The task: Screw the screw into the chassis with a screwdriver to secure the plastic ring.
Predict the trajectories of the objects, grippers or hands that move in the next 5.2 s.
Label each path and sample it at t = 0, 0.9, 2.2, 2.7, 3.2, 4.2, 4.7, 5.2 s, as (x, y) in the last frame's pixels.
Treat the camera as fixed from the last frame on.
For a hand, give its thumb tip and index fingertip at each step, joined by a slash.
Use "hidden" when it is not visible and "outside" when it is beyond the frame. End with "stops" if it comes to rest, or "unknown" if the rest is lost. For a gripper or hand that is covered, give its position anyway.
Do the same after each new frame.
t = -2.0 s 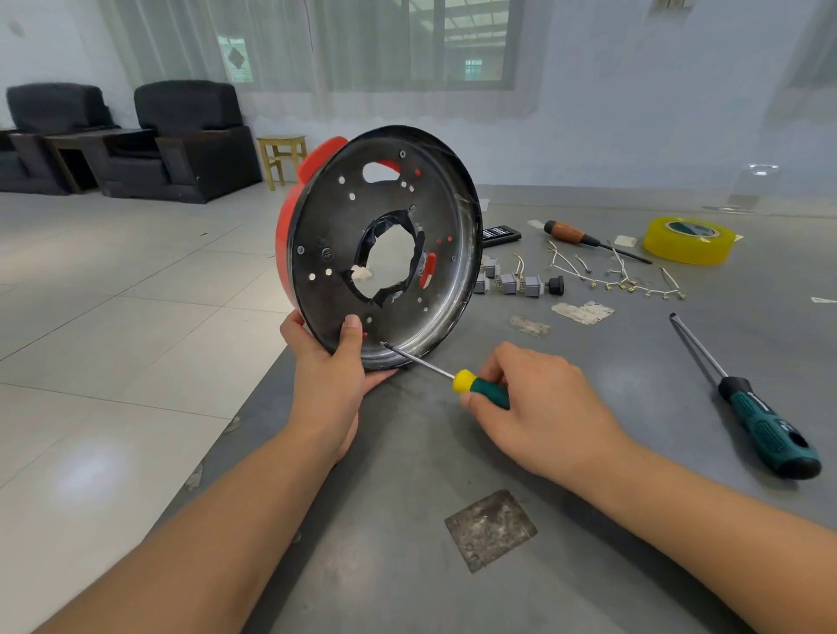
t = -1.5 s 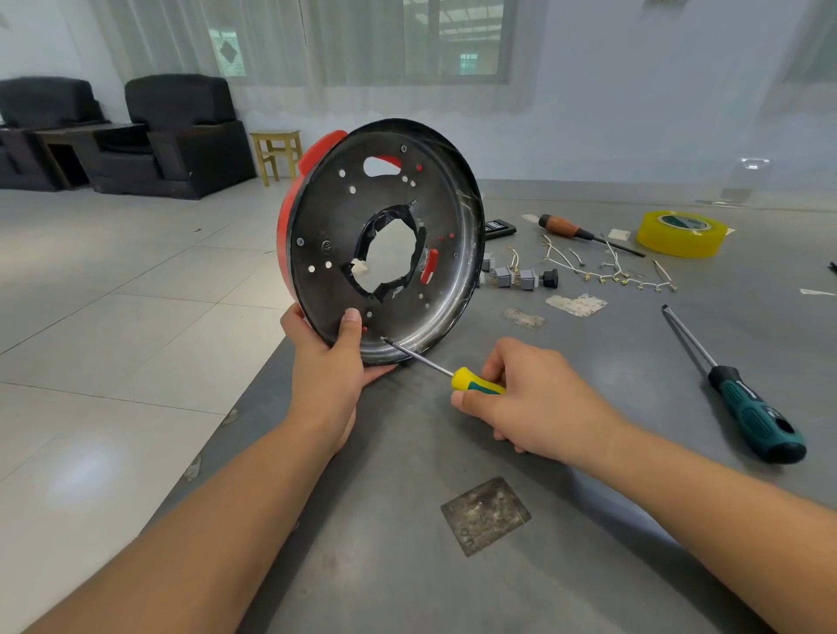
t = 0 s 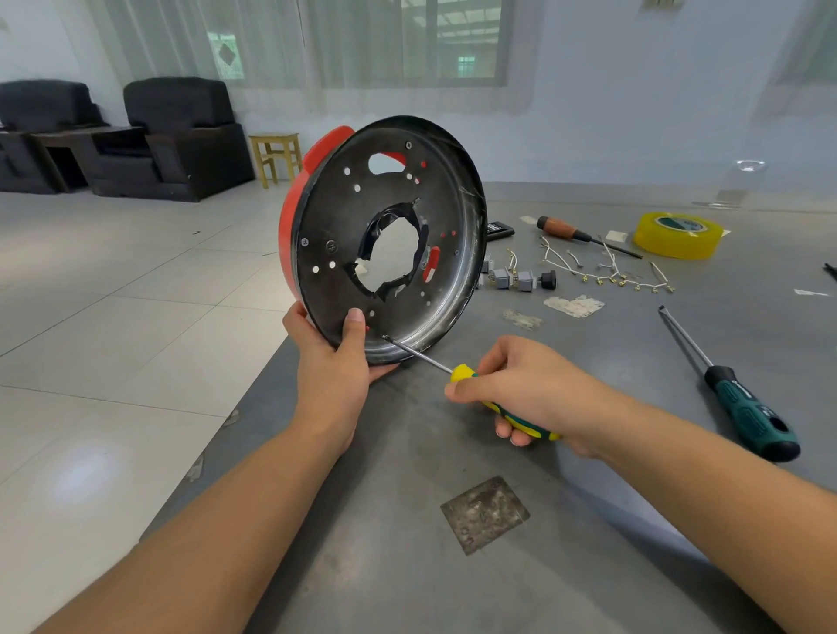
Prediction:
round metal chassis with red plastic ring: (385, 241) (386, 245) (381, 242) (352, 247) (368, 253) stops
yellow and green screwdriver: (466, 376) (473, 367) (473, 366) (460, 320) (463, 321) (457, 313) (445, 286) (441, 288)
left hand: (352, 311)/(325, 298) (353, 315)/(327, 301) (351, 312)/(323, 299) (336, 314)/(314, 317) (343, 318)/(323, 314) (339, 317)/(318, 314) (346, 318)/(326, 314) (343, 319)/(320, 316)
right hand: (442, 386)/(475, 389) (458, 365)/(499, 392) (455, 363)/(467, 349) (472, 322)/(485, 288) (496, 295)/(507, 287) (496, 303)/(478, 266) (471, 251)/(463, 234) (453, 234)/(482, 255)

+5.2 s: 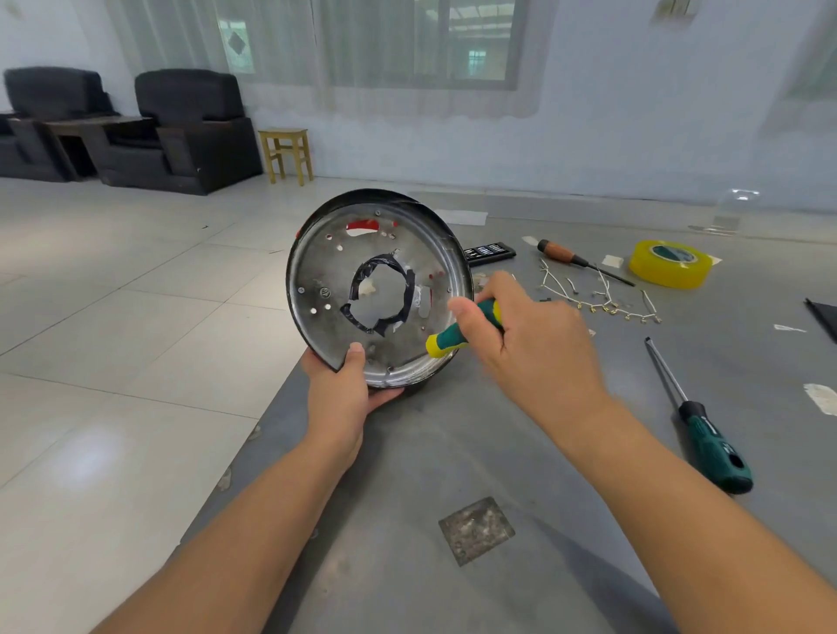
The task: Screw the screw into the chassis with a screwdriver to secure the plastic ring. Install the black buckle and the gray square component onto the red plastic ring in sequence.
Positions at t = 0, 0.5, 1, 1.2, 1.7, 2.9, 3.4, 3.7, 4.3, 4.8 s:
round metal chassis with red plastic ring: (379, 289) (373, 292) (370, 292) (370, 291) (369, 291) (376, 290) (390, 291) (418, 292) (476, 361) (459, 376)
yellow and green screwdriver: (446, 340) (435, 337) (431, 335) (433, 334) (430, 337) (525, 302) (602, 359) (602, 358) (603, 366) (604, 373)
left hand: (355, 346)/(334, 340) (356, 347)/(337, 339) (356, 347)/(337, 341) (355, 349)/(336, 341) (354, 347)/(338, 344) (361, 344)/(337, 339) (370, 344)/(342, 336) (402, 346)/(362, 323) (407, 413)/(422, 344) (434, 411)/(434, 344)
right hand: (458, 300)/(483, 308) (434, 298)/(454, 307) (436, 320)/(436, 309) (434, 308)/(454, 307) (433, 326)/(446, 307) (539, 283)/(556, 278) (602, 386)/(598, 382) (580, 380)/(593, 373) (575, 318)/(527, 337) (543, 361)/(534, 362)

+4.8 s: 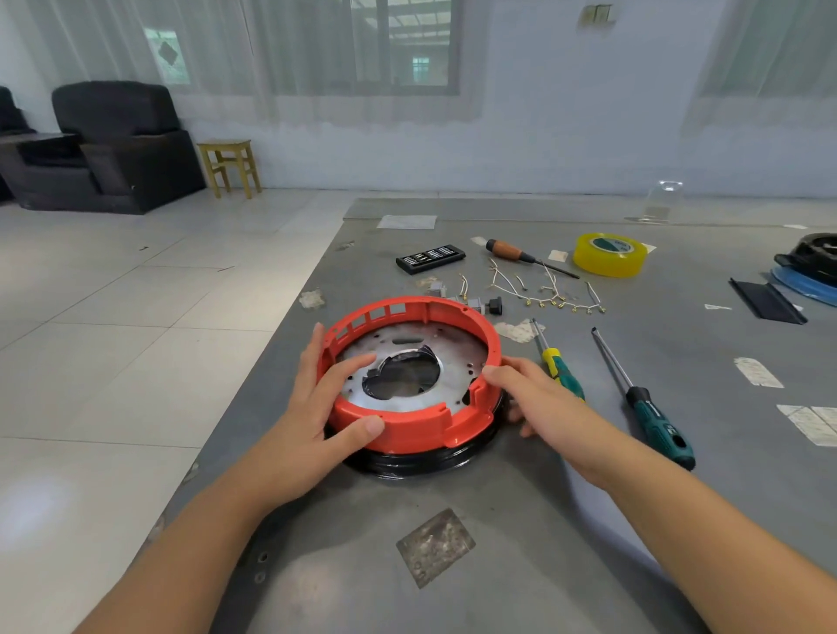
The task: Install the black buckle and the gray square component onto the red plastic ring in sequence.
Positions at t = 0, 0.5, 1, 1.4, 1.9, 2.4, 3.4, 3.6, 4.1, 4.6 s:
round metal chassis with red plastic ring: (412, 384) (404, 383) (386, 385) stops
black plastic buckle: (494, 306) (494, 306) (494, 306) (494, 306) (494, 303) (401, 368) (392, 381) (390, 387) (396, 401) (392, 412)
left hand: (382, 426)/(379, 355) (347, 399)/(385, 402) (364, 390)/(350, 426) (368, 388)/(350, 424) (364, 390)/(346, 428) (384, 390)/(387, 347) (391, 401)/(392, 357) (391, 405)/(390, 361) (394, 417)/(393, 384) (390, 422)/(384, 389)
right hand: (489, 362)/(484, 362) (454, 409)/(443, 391) (466, 332)/(457, 325) (504, 317)/(492, 298) (486, 313)/(496, 304) (384, 384)/(392, 364) (407, 372)/(395, 367) (402, 375)/(397, 371) (413, 402)/(404, 389) (410, 410)/(399, 394)

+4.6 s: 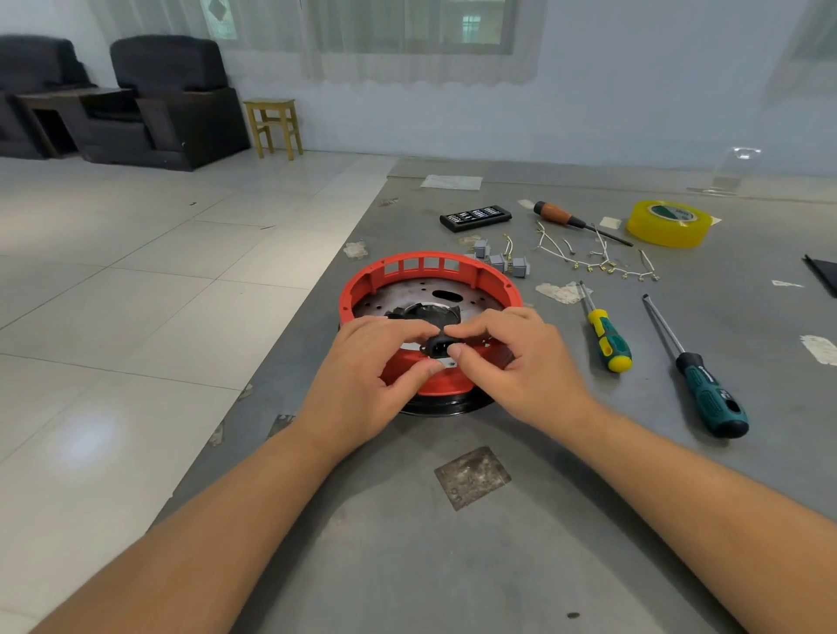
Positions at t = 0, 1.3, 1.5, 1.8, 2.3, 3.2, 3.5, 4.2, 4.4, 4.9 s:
round metal chassis with red plastic ring: (430, 332) (432, 333) (433, 333) (432, 333) (432, 332) (432, 331) (432, 332) (422, 353) (422, 345) (412, 344)
black plastic buckle: (439, 346) (444, 354) (445, 355) (445, 358) (445, 359) (445, 362) (445, 363) hidden hidden hidden
left hand: (436, 357)/(431, 327) (430, 382)/(435, 334) (434, 409)/(438, 336) (433, 401)/(436, 341) (433, 396)/(430, 347) (433, 393)/(433, 349) (435, 396)/(432, 350) (399, 374)/(384, 387) (382, 343)/(371, 366) (374, 351)/(349, 377)
right hand: (456, 348)/(446, 331) (459, 374)/(453, 331) (455, 402)/(454, 334) (454, 393)/(457, 336) (455, 389)/(456, 339) (454, 389)/(449, 344) (465, 387)/(465, 319) (483, 378)/(477, 319) (466, 379)/(485, 350) (478, 368)/(479, 319)

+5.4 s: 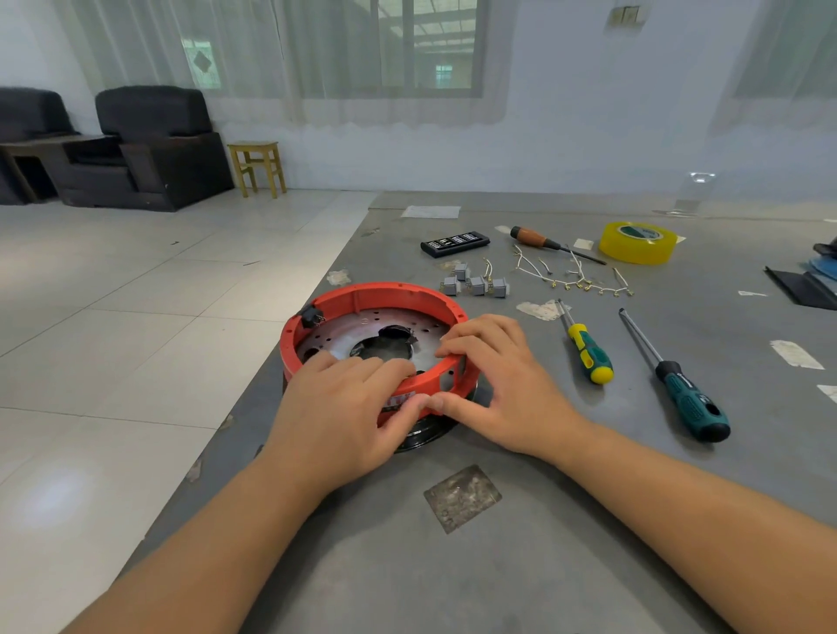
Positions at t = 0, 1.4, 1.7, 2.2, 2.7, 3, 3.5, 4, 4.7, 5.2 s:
round metal chassis with red plastic ring: (379, 362) (357, 353) (358, 354) (364, 351) stops
gray square switch component: (451, 286) (470, 328) (498, 352) (486, 360) (457, 360) (458, 360) (461, 355) (457, 363) (440, 372) (440, 373)
left hand: (417, 391)/(399, 379) (402, 373)/(389, 367) (404, 360)/(394, 367) (431, 352)/(404, 372) (429, 361)/(430, 348) (453, 367)/(439, 352) (443, 355)/(441, 343) (431, 371)/(421, 354) (412, 371)/(416, 347) (411, 367)/(420, 346)
right hand: (431, 393)/(439, 350) (470, 332)/(458, 316) (490, 359)/(490, 333) (475, 368)/(480, 341) (459, 373)/(459, 334) (452, 371)/(463, 326) (454, 370)/(460, 336) (460, 375)/(460, 339) (440, 391)/(448, 359) (440, 387)/(445, 360)

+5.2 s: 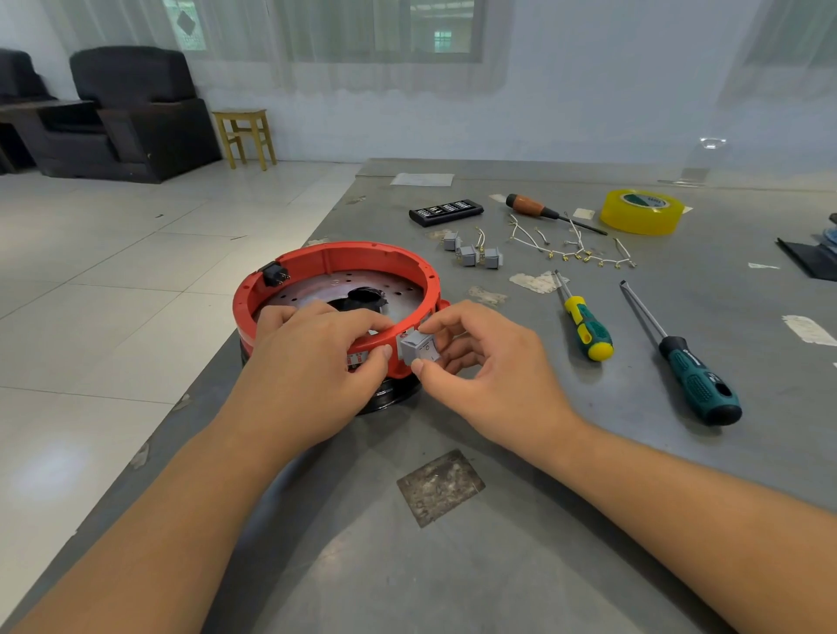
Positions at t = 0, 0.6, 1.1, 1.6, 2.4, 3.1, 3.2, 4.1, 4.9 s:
round metal chassis with red plastic ring: (339, 323) (339, 324) (334, 325) (356, 327) (353, 325) (353, 326) (352, 326) (356, 326) (337, 308)
gray square switch component: (417, 346) (413, 346) (409, 345) (379, 364) (371, 361) (370, 360) (369, 360) (365, 359) (368, 342)
left hand: (384, 340)/(397, 317) (388, 337)/(397, 317) (405, 333)/(397, 325) (375, 349)/(381, 336) (347, 363)/(360, 335) (355, 360)/(353, 343) (356, 359)/(351, 341) (360, 351)/(352, 340) (361, 334)/(372, 323)
right hand: (418, 363)/(424, 333) (407, 362)/(417, 334) (399, 364)/(415, 332) (389, 348)/(401, 336) (384, 352)/(387, 328) (386, 355)/(397, 336) (385, 353)/(398, 336) (381, 358)/(394, 343) (490, 277)/(492, 243)

